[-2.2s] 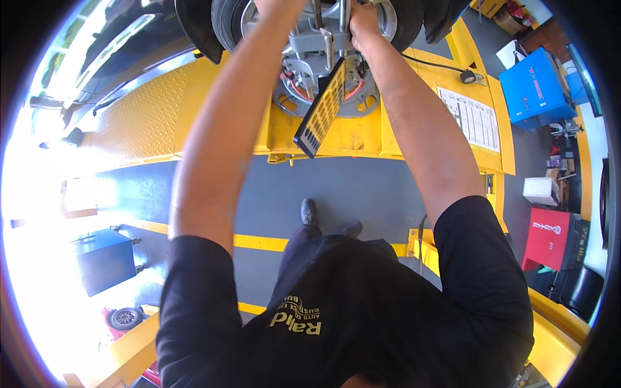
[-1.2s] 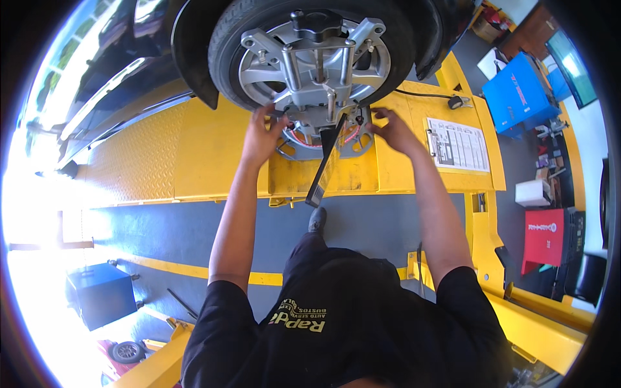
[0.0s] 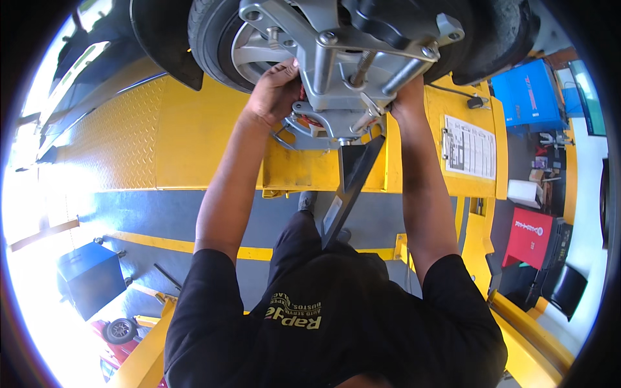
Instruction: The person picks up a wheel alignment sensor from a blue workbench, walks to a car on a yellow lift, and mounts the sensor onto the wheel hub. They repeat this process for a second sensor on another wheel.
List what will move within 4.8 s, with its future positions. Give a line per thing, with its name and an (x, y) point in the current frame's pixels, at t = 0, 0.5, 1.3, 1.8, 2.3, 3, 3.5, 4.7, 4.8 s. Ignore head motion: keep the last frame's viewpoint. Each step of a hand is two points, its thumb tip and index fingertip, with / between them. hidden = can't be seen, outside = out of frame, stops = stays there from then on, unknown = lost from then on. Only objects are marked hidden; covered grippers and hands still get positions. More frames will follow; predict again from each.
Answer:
silver wheel alignment clamp with dotted target board: (344, 82) (349, 89) (351, 95) (351, 96) (346, 97) (347, 88) (336, 104) stops
left hand: (294, 62)/(310, 61) (302, 59)/(316, 54) (309, 60)/(316, 59) (306, 55)/(323, 56) (309, 41)/(332, 49) (304, 51)/(319, 54) (251, 180)/(256, 178) (342, 287)/(340, 281) (352, 298)/(349, 291)
right hand: (387, 61)/(383, 51) (409, 89)/(403, 84) (439, 43)/(400, 26) (448, 46)/(417, 21) (425, 16)/(383, 16) (423, 19)/(377, 15) (434, 214)/(418, 202) outside/(366, 386) outside

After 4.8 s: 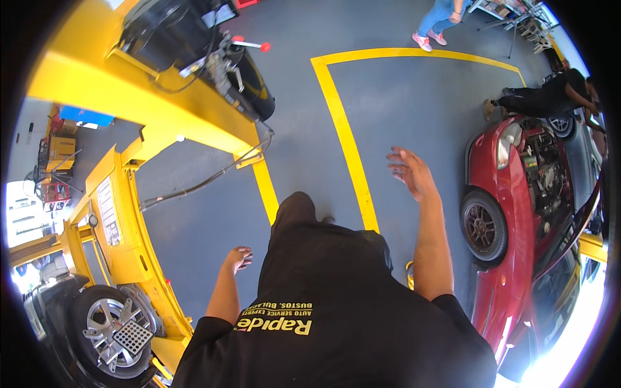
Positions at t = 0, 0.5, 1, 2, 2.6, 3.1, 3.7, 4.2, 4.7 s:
left hand: (248, 250)/(249, 249) (276, 175)/(277, 178) (314, 106)/(313, 109) (190, 67)/(195, 70) (158, 79)/(162, 80) (92, 65)/(93, 70) stops
right hand: (401, 152)/(392, 150) (419, 124)/(418, 132) (378, 33)/(377, 38) outside (109, 29)/(110, 30) (93, 58)/(91, 58) (93, 50)/(92, 53) stops

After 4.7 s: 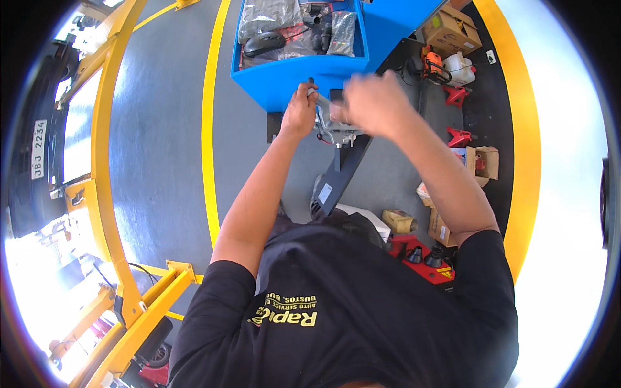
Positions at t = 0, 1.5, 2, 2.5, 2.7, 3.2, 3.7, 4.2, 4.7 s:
silver wheel alignment clamp with dotted target board: (342, 128) (339, 129) (338, 125) (338, 122) (342, 117) (340, 127) (341, 122) (352, 134) (359, 160)
left hand: (313, 93)/(312, 88) (314, 93)/(312, 89) (312, 93)/(311, 89) (312, 91)/(311, 88) (312, 91)/(312, 89) (312, 93)/(311, 89) (314, 95)/(313, 90) (323, 101)/(322, 96) (311, 128)/(319, 118)
right hand: (321, 132)/(333, 120) (325, 125)/(336, 116) (322, 133)/(339, 122) (324, 100)/(332, 94) (322, 154)/(324, 148) (341, 105)/(350, 99) (373, 112)/(361, 116) (380, 110)/(372, 112) (390, 141)/(383, 146)

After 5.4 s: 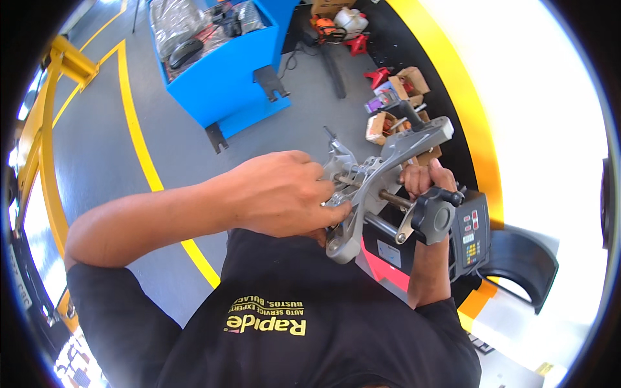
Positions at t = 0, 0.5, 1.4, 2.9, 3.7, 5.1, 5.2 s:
silver wheel alignment clamp with dotted target board: (378, 192) (370, 226) (353, 233) (335, 241) (322, 231) (331, 228) (331, 231)
bunch of small black pin caps: hidden hidden (318, 143) (324, 169) (323, 153) (309, 144) (310, 143)
left hand: (318, 232)/(331, 203) (411, 157)/(414, 144) (324, 130)/(325, 135) (341, 161)/(347, 165) (337, 146)/(348, 148) (324, 130)/(331, 132) (324, 130)/(330, 133)
right hand: (435, 160)/(425, 196) (450, 200)/(422, 189) (465, 231)/(438, 182) (439, 222)/(402, 188) (423, 188)/(401, 169) (328, 146)/(324, 151) (330, 147)/(325, 152)

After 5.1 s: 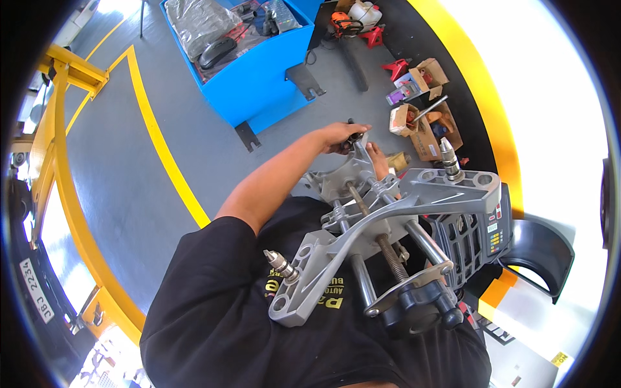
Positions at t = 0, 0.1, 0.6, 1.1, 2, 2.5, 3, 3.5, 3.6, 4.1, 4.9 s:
silver wheel alignment clamp with dotted target board: (374, 223) (373, 226) (375, 231) (374, 234) (373, 237) (375, 233) (375, 231) (376, 230) (376, 231) (376, 233) (369, 228)
bunch of small black pin caps: (349, 142) (351, 141) (290, 135) (294, 183) (291, 179) (299, 168) (302, 175) (298, 167) (293, 161) (294, 163) (284, 81)
left hand: (365, 129)/(370, 130) (365, 129)/(369, 130) (301, 126)/(303, 122) (300, 166)/(305, 171) (305, 169)/(305, 172) (302, 177)/(302, 172) (304, 184)/(305, 175) (305, 178)/(297, 167) (304, 171)/(295, 168) (301, 175)/(298, 174) (296, 87)/(292, 85)
right hand: (368, 144)/(362, 148) (369, 144)/(363, 149) (374, 150)/(367, 156) (374, 152)/(368, 159) (376, 155)/(370, 157) (376, 152)/(370, 156) (378, 151)/(370, 155) (376, 151)/(370, 155) (378, 152)/(371, 156) (374, 157)/(368, 163) (379, 159)/(372, 164)

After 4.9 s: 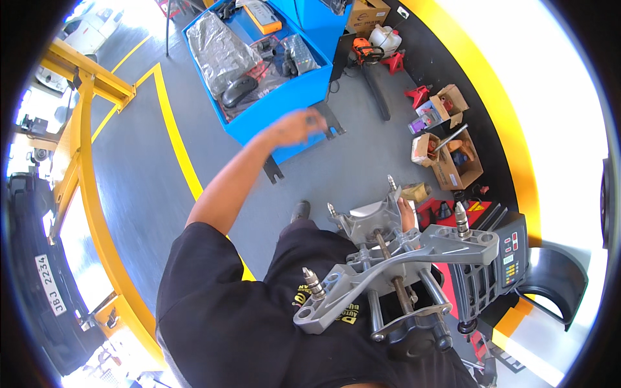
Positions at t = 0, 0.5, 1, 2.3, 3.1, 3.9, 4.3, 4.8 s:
silver wheel alignment clamp with dotted target board: (388, 262) (387, 266) (383, 271) (347, 366) outside outside outside outside
bunch of small black pin caps: (312, 121) (274, 27) (282, 22) hidden hidden hidden hidden hidden
left hand: (324, 128)/(320, 125) (287, 32)/(278, 29) (294, 24)/(287, 22) (351, 386)/(362, 384) outside outside outside outside
right hand: (400, 196)/(394, 200) (405, 211)/(397, 214) (403, 215)/(395, 218) (383, 354)/(383, 350) outside outside outside outside

